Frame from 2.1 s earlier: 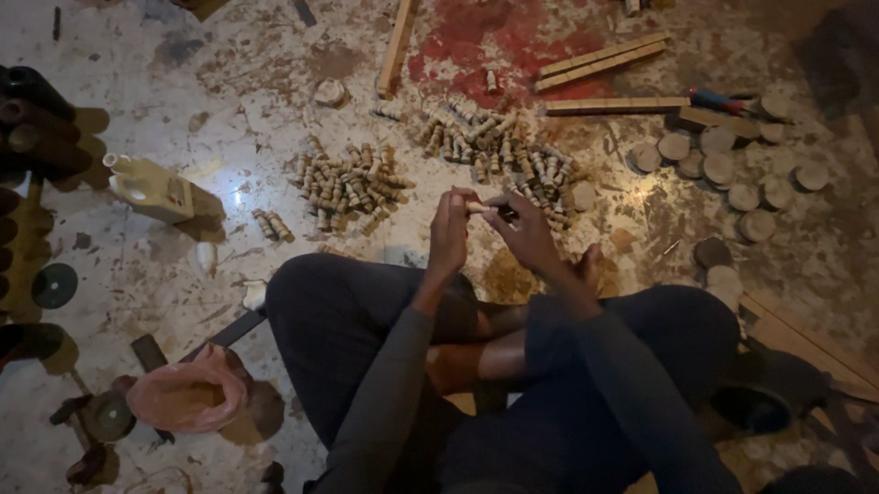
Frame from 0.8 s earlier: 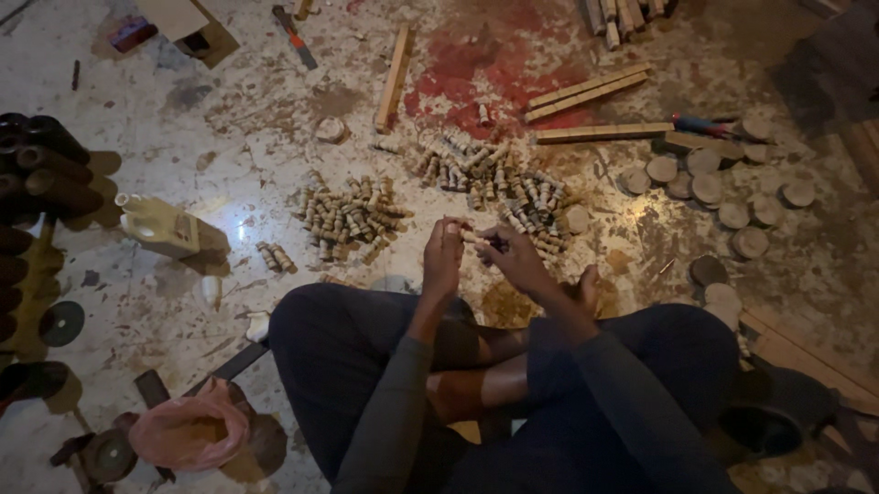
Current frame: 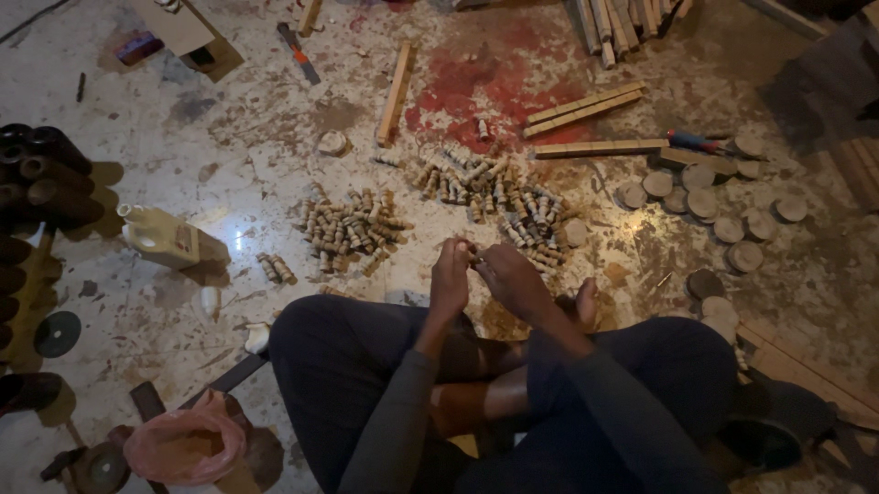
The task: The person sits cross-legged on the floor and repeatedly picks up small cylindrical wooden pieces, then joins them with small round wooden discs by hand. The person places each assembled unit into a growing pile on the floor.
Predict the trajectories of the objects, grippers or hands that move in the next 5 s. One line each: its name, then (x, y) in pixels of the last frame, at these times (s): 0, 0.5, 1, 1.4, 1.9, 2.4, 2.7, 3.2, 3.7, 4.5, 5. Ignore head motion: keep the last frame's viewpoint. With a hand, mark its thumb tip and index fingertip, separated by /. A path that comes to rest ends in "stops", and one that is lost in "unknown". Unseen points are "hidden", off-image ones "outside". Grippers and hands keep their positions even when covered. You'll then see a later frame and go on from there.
left hand: (462, 241)/(469, 243) (461, 239)/(471, 241) (459, 240)/(454, 224) (471, 251)/(463, 245) (479, 252)/(477, 247) (470, 244)/(450, 223) (462, 242)/(450, 226) (454, 238)/(458, 244) (462, 239)/(460, 240) (463, 242)/(469, 229) (463, 234)/(476, 224)
right hand: (478, 270)/(482, 260) (481, 266)/(483, 260) (478, 260)/(481, 253) (477, 253)/(481, 244) (473, 259)/(480, 252) (484, 249)/(482, 252) (483, 250)/(485, 250) (491, 242)/(483, 240) (486, 246)/(484, 245) (484, 251)/(484, 257) (484, 248)/(486, 264)

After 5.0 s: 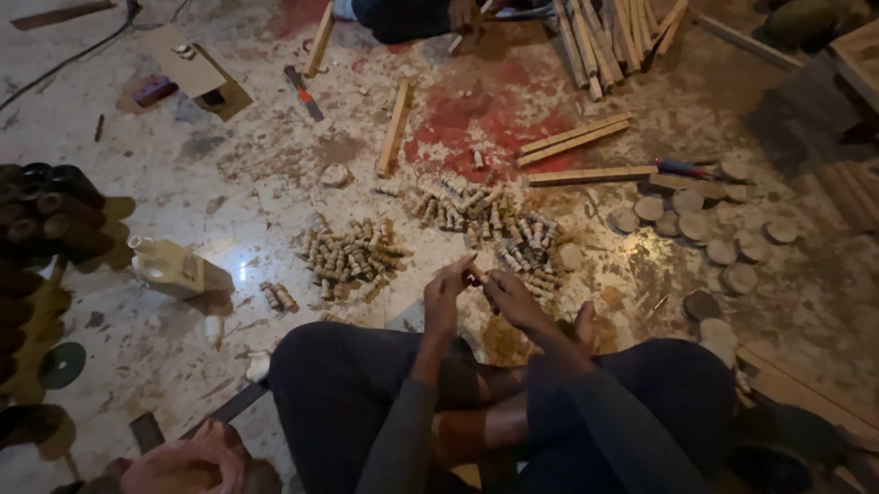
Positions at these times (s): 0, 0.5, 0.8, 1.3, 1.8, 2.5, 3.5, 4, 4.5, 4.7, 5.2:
small turned wooden peg: (479, 276) (476, 284) (467, 285) (464, 294) (464, 289) (463, 289) (465, 276) (466, 289) stops
small brown sandpaper piece: (467, 274) (465, 278) (456, 278) (451, 281) (452, 278) (446, 271) (456, 272) (457, 282) (458, 277) (458, 276) (449, 274)
left hand: (457, 262)/(470, 252) (461, 271)/(470, 271) (455, 270)/(465, 274) (446, 270)/(460, 273) (445, 267)/(458, 267) (437, 272)/(450, 270) (446, 269)/(454, 262) (460, 278)/(461, 279) (456, 275)/(460, 271) (453, 274)/(462, 272) (447, 272)/(451, 274)
right hand: (479, 275)/(481, 291) (473, 283)/(471, 293) (472, 294)/(472, 284) (468, 300)/(470, 295) (467, 301)/(475, 297) (465, 292)/(464, 288) (464, 293)/(464, 290) (477, 303)/(473, 293) (465, 299)/(464, 308) (470, 285)/(464, 300) (463, 299)/(461, 291)

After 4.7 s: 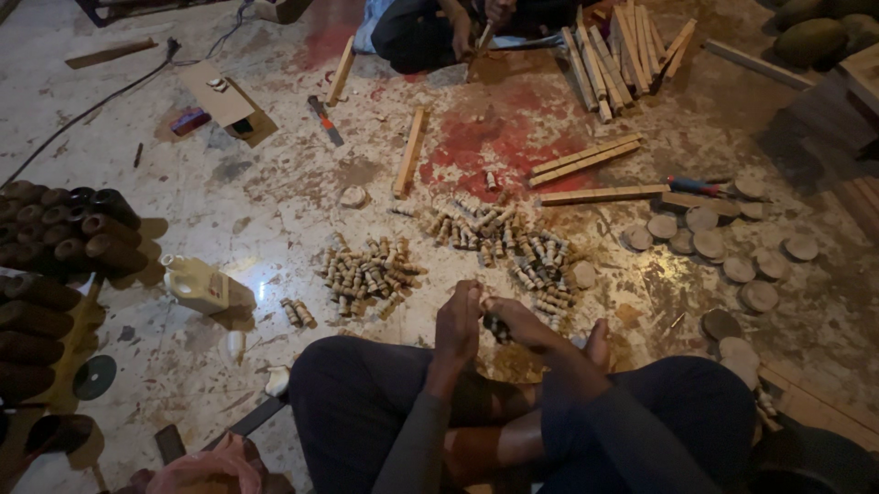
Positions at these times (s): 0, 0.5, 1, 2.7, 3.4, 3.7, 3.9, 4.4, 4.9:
small brown sandpaper piece: (475, 291) (466, 290) (466, 295) (513, 363) (486, 298) (476, 291) (474, 287) (466, 290) (467, 292)
left hand: (471, 289)/(479, 287) (465, 288)/(469, 290) (459, 286)/(472, 299) (332, 21)/outside (480, 287)/(479, 278) (471, 284)/(469, 280) (472, 286)/(471, 283) (464, 287)/(468, 292) (460, 288)/(472, 298)
right hand: (487, 301)/(481, 316) (480, 314)/(478, 306) (478, 313)/(480, 307) (529, 352)/(518, 351) (497, 291)/(485, 291) (494, 296)/(484, 290) (486, 302)/(480, 308) (479, 318)/(480, 309) (479, 320)/(480, 311)

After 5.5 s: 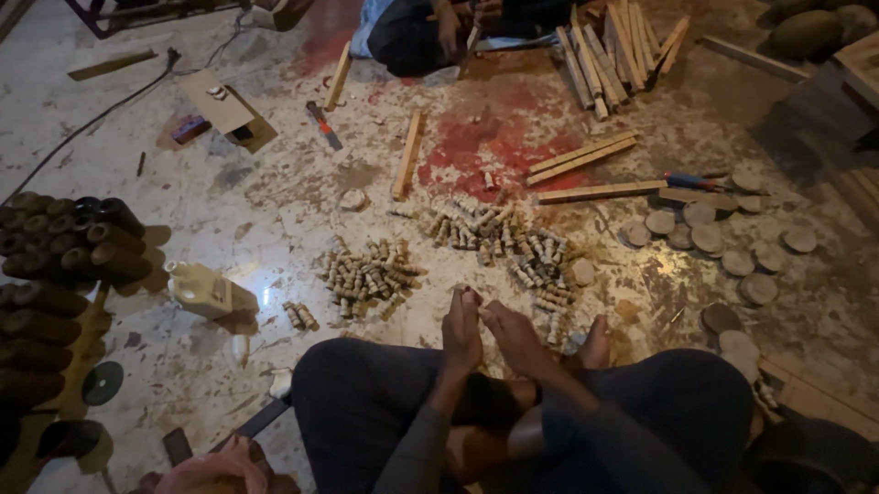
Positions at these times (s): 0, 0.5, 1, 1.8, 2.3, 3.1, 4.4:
small turned wooden peg: (483, 312) (480, 317) (479, 313) (476, 301) (473, 294) (484, 301) (479, 305)
small brown sandpaper piece: (472, 296) (462, 298) (461, 294) (462, 288) (451, 285) (468, 291) (466, 298)
left hand: (467, 296)/(479, 304) (454, 294)/(466, 298) (450, 287)/(465, 297) (451, 291)/(465, 291) (440, 286)/(459, 293) (463, 293)/(469, 294) (463, 296)/(463, 288)
right hand: (486, 315)/(485, 321) (481, 322)/(482, 320) (481, 318)/(480, 316) (477, 308)/(480, 297) (475, 305)/(476, 291) (484, 301)/(483, 303) (477, 314)/(478, 311)

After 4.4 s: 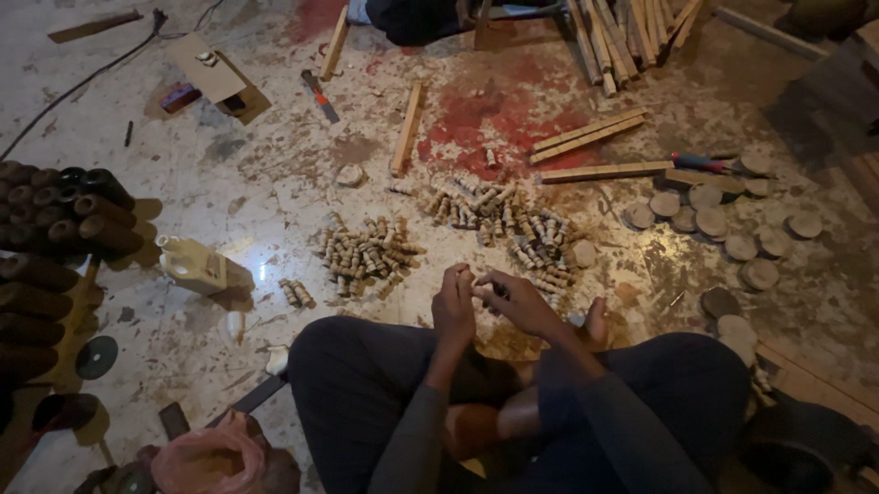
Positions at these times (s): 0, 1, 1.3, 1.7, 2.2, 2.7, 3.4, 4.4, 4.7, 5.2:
left hand: (466, 274)/(466, 267) (476, 280)/(475, 281) (471, 277)/(473, 276) (471, 279)/(471, 282) (469, 279)/(469, 282) (474, 282)/(469, 287) (471, 276)/(470, 285) (466, 274)/(469, 285) (466, 276)/(470, 287) (465, 268)/(471, 277)

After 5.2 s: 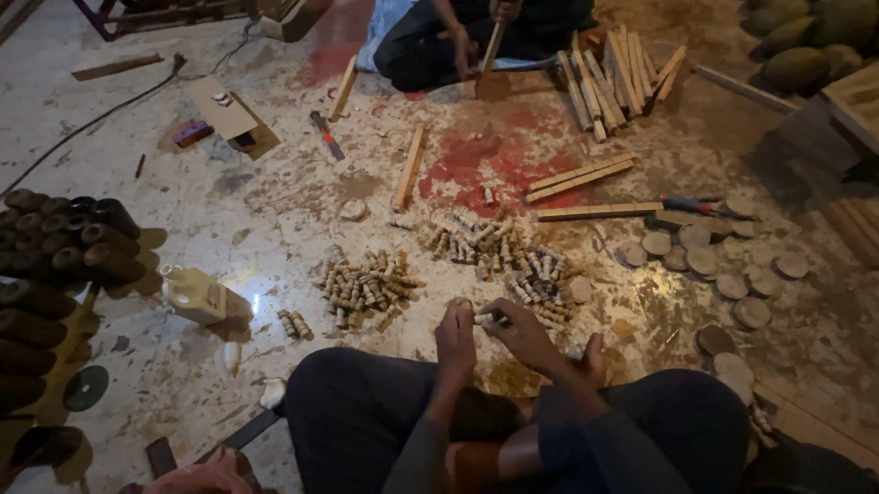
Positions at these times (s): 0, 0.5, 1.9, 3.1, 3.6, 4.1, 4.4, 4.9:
small brown sandpaper piece: (464, 307) (460, 307) (444, 307) (472, 307) (478, 317) (471, 305) stops
left hand: (468, 304)/(473, 313) (457, 303)/(470, 314) (432, 302)/(452, 312) (466, 306)/(473, 302) (483, 318)/(484, 321) (467, 306)/(476, 308) (467, 314)/(473, 315) (458, 310)/(466, 304)
right hand: (484, 324)/(485, 318) (478, 330)/(478, 323) (497, 307)/(496, 296) (490, 325)/(491, 316) (494, 341)/(492, 329) (485, 337)/(486, 331) (479, 333)/(475, 336) (479, 330)/(476, 327)

